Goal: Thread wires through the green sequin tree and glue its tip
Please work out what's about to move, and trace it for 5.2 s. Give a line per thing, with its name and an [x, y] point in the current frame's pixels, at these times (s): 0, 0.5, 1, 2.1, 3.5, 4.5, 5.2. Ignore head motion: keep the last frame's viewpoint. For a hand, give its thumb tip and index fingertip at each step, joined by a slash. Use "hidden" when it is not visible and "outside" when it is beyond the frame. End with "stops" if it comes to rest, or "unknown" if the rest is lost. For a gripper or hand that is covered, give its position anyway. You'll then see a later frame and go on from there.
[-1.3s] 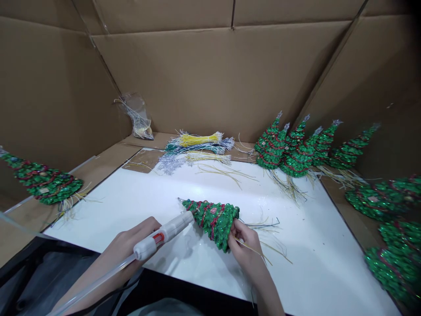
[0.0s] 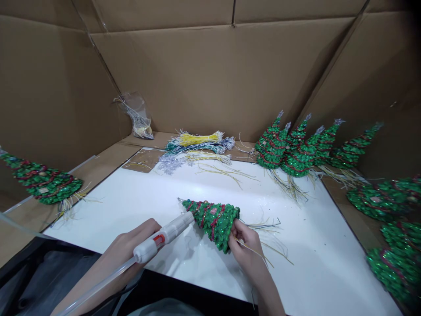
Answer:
white hot glue gun: [162, 237] [162, 237] [162, 237] [164, 238] [157, 239] [130, 205] [124, 206]
left hand: [158, 240]/[152, 249] [158, 243]/[152, 251] [157, 242]/[153, 250] [156, 243]/[154, 249] [153, 246]/[151, 251] [130, 211]/[130, 205] unknown
right hand: [228, 231]/[233, 240] [228, 231]/[234, 241] [228, 231]/[234, 241] [228, 232]/[233, 241] [228, 232]/[232, 240] [232, 225]/[228, 224] [231, 229]/[229, 231]

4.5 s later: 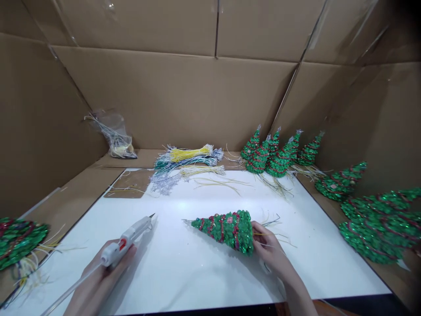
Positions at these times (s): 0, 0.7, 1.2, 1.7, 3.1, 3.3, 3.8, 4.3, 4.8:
right hand: [248, 233]/[242, 233] [247, 237]/[244, 239] [248, 240]/[246, 244] stops

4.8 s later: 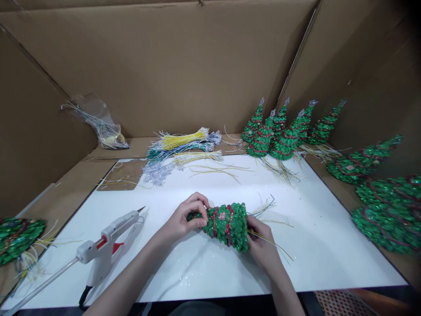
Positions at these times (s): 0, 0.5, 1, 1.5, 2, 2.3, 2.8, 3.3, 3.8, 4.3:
left hand: [210, 220]/[206, 223] [210, 222]/[207, 224] [208, 219]/[206, 225] [208, 219]/[208, 218] [211, 222]/[219, 207] [212, 223]/[218, 210] [213, 223]/[218, 210] [212, 224]/[216, 213] [211, 222]/[219, 211] [213, 223]/[217, 214]

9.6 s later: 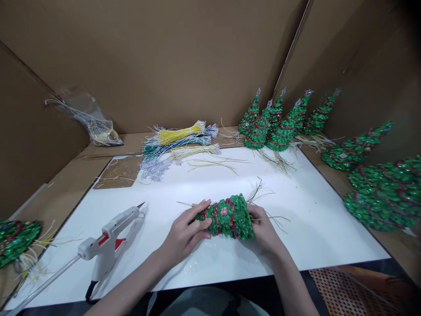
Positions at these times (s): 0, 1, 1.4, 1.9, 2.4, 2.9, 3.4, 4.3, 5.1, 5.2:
left hand: [206, 232]/[213, 224] [206, 227]/[209, 214] [215, 216]/[220, 197] [214, 217]/[224, 200] [215, 220]/[226, 200] [216, 220]/[227, 200] [200, 216]/[209, 210] [195, 235]/[209, 230] stops

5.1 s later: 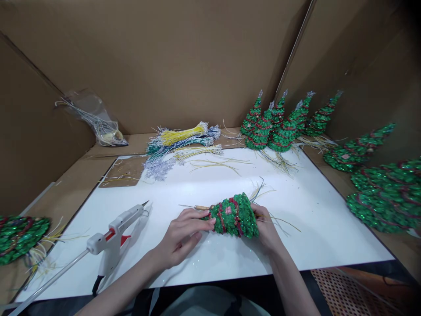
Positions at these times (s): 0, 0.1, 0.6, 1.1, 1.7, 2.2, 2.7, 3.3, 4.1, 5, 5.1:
left hand: [200, 233]/[214, 229] [200, 230]/[214, 226] [197, 239]/[213, 230] [196, 243]/[214, 231] [195, 244]/[209, 227] [196, 245]/[212, 231] [197, 244]/[214, 232] [198, 243]/[215, 233] [202, 245]/[212, 226] [221, 205]/[231, 204] [220, 207]/[230, 204]
right hand: [240, 218]/[235, 216] [240, 218]/[236, 217] [241, 218]/[240, 219] [241, 219]/[237, 218] [241, 218]/[236, 217] [242, 217]/[241, 221] [243, 218]/[243, 222] [245, 218]/[246, 221] [242, 218]/[236, 219] [251, 217]/[254, 217] [252, 216]/[254, 217]

